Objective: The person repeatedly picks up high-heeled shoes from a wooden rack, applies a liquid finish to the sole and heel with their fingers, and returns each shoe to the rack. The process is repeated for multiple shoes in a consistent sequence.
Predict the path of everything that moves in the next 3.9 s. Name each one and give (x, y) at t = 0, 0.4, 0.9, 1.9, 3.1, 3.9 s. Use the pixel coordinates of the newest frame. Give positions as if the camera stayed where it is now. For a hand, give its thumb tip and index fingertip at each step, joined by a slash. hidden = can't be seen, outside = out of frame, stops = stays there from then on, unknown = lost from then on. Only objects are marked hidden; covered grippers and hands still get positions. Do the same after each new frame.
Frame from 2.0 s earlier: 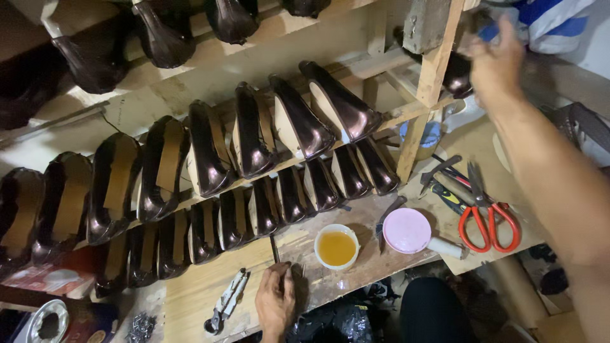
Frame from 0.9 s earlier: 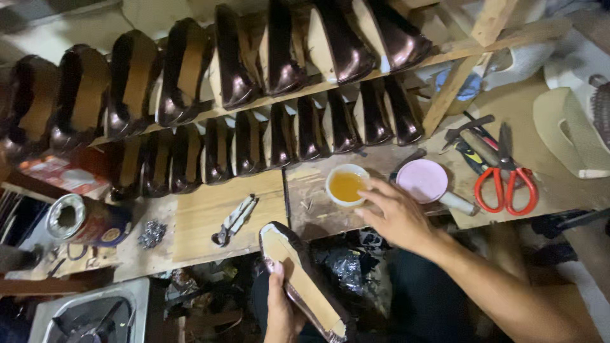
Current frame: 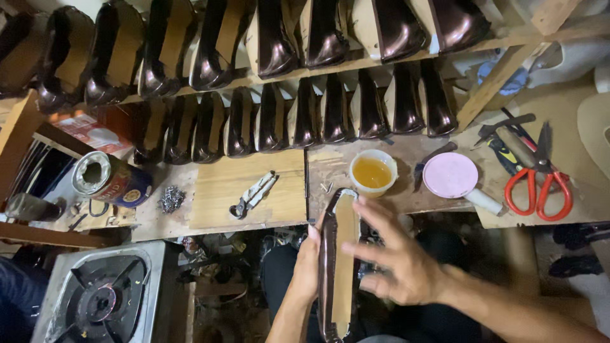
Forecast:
glossy dark brown shoe on a wooden last: (340, 265) (349, 272) (354, 277) (353, 272) (344, 244) (354, 251)
left hand: (311, 227)/(332, 210) (321, 230)/(344, 211) (333, 248)/(346, 218) (327, 230)/(342, 208) (316, 230)/(324, 201) (334, 225)/(346, 202)
right hand: (365, 281)/(349, 250) (356, 308)/(339, 295) (369, 257)/(356, 243) (361, 293)/(346, 283) (363, 336)/(341, 316) (363, 324)/(347, 311)

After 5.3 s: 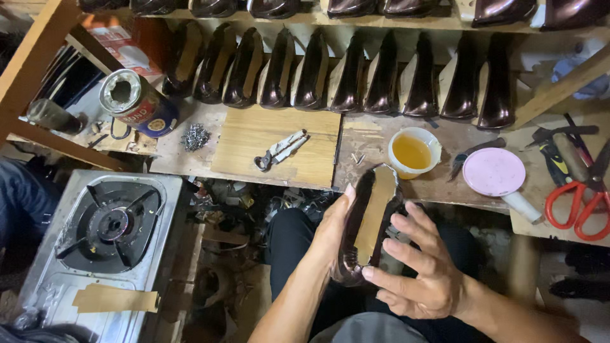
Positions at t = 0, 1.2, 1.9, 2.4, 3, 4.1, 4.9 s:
glossy dark brown shoe on a wooden last: (367, 224) (368, 240) (375, 245) (378, 247) (326, 204) (360, 203) (363, 205)
left hand: (350, 189)/(377, 187) (345, 221)/(360, 187) (363, 238)/(372, 194) (371, 244)/(376, 196) (279, 198)/(309, 174) (334, 201)/(346, 172) (344, 198)/(353, 175)
right hand: (377, 295)/(365, 276) (380, 238)/(377, 197) (396, 219)/(387, 201) (402, 218)/(394, 199) (406, 229)/(386, 192) (371, 271)/(358, 248) (364, 268)/(352, 249)

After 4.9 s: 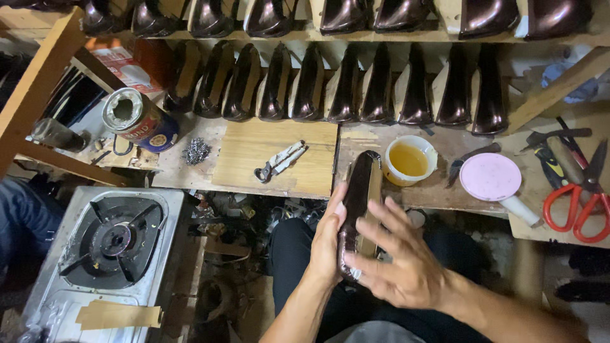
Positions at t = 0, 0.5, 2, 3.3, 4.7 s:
glossy dark brown shoe on a wooden last: (359, 214) (360, 218) (347, 213) (340, 231) (350, 219)
left hand: (340, 208)/(348, 185) (340, 208)/(348, 186) (331, 213)/(331, 181) (313, 226)/(319, 193) (335, 219)/(331, 186)
right hand: (361, 278)/(348, 259) (359, 275)/(348, 255) (360, 290)/(347, 273) (409, 177)/(421, 184) (360, 273)/(350, 254)

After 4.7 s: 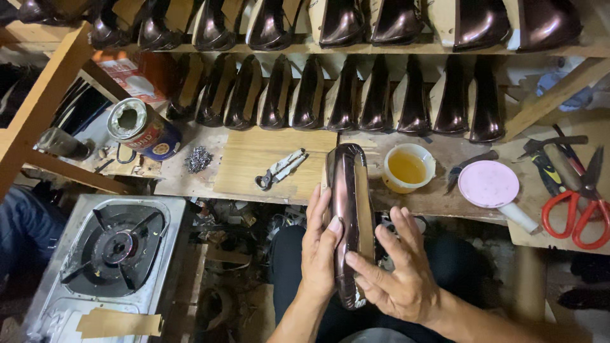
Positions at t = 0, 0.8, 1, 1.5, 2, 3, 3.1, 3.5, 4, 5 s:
glossy dark brown shoe on a wooden last: (349, 224) (365, 249) (357, 252) (349, 252) (358, 251) (361, 252) (361, 252) (347, 255) (347, 260) (350, 230)
left hand: (334, 225)/(330, 192) (343, 255)/(351, 213) (334, 250)/(346, 214) (323, 249)/(340, 212) (334, 257)/(347, 219) (347, 266)/(350, 226) (344, 265)/(349, 224) (316, 254)/(336, 222) (317, 256)/(339, 225) (286, 228)/(343, 222)
right hand: (359, 277)/(349, 258) (385, 224)/(376, 212) (398, 214)/(390, 200) (406, 188)/(415, 186) (381, 231)/(380, 191) (400, 215)/(396, 194) (401, 216)/(397, 196) (410, 225)/(396, 205) (390, 232)/(383, 206) (418, 232)/(407, 185)

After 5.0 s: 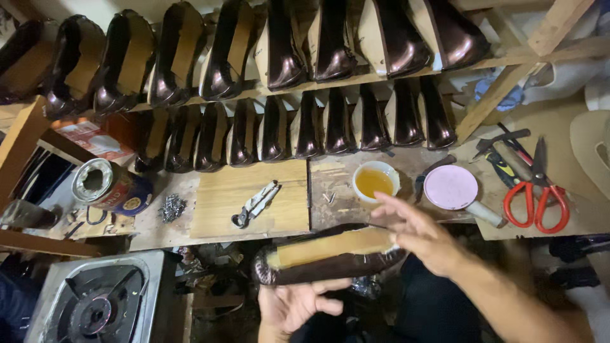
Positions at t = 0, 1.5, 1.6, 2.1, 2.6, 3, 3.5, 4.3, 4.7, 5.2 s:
glossy dark brown shoe on a wooden last: (327, 253) (310, 262) (311, 266) (329, 265) (325, 252) (327, 243) (336, 242) (409, 174) (556, 103) (511, 17)
left hand: (264, 263)/(320, 246) (279, 272)/(308, 241) (278, 276)/(311, 245) (296, 280)/(325, 241) (298, 264)/(322, 228) (305, 248)/(319, 222) (315, 240)/(327, 218) (324, 207)/(325, 179) (321, 193)/(316, 184) (330, 188)/(328, 177)
right hand: (392, 243)/(375, 199) (370, 206)/(376, 196) (375, 201)/(385, 194) (371, 217)/(344, 210) (359, 241)/(337, 222) (349, 289)/(331, 273) (349, 316)/(331, 293) (451, 247)/(469, 192) (561, 169)/(609, 130) (519, 49)/(559, 26)

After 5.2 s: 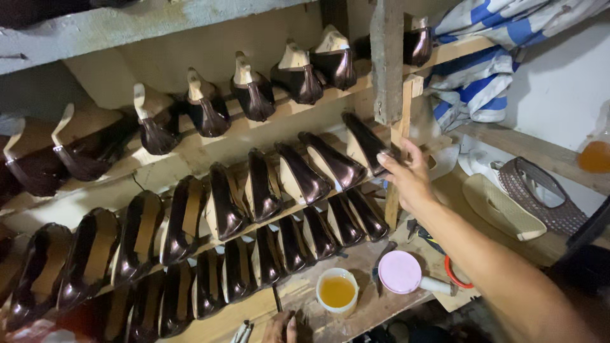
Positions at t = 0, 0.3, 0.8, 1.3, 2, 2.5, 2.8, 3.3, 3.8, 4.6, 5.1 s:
left hand: (297, 302)/(293, 292) (296, 294)/(290, 285) (296, 292)/(290, 283) (295, 288)/(290, 281) (292, 299)/(290, 293) (291, 301)/(287, 293) (298, 292)/(295, 286) (298, 293)/(295, 287) (299, 298)/(296, 291) (302, 316)/(298, 305) (300, 319)/(298, 308)
right hand: (383, 158)/(400, 139) (378, 153)/(393, 138) (400, 179)/(416, 153) (383, 148)/(380, 122) (336, 45)/(352, 3) (341, 52)/(350, 21) (331, 59)/(347, 22) (330, 58)/(349, 18) (328, 55)/(350, 20) (335, 57)/(344, 49) unknown

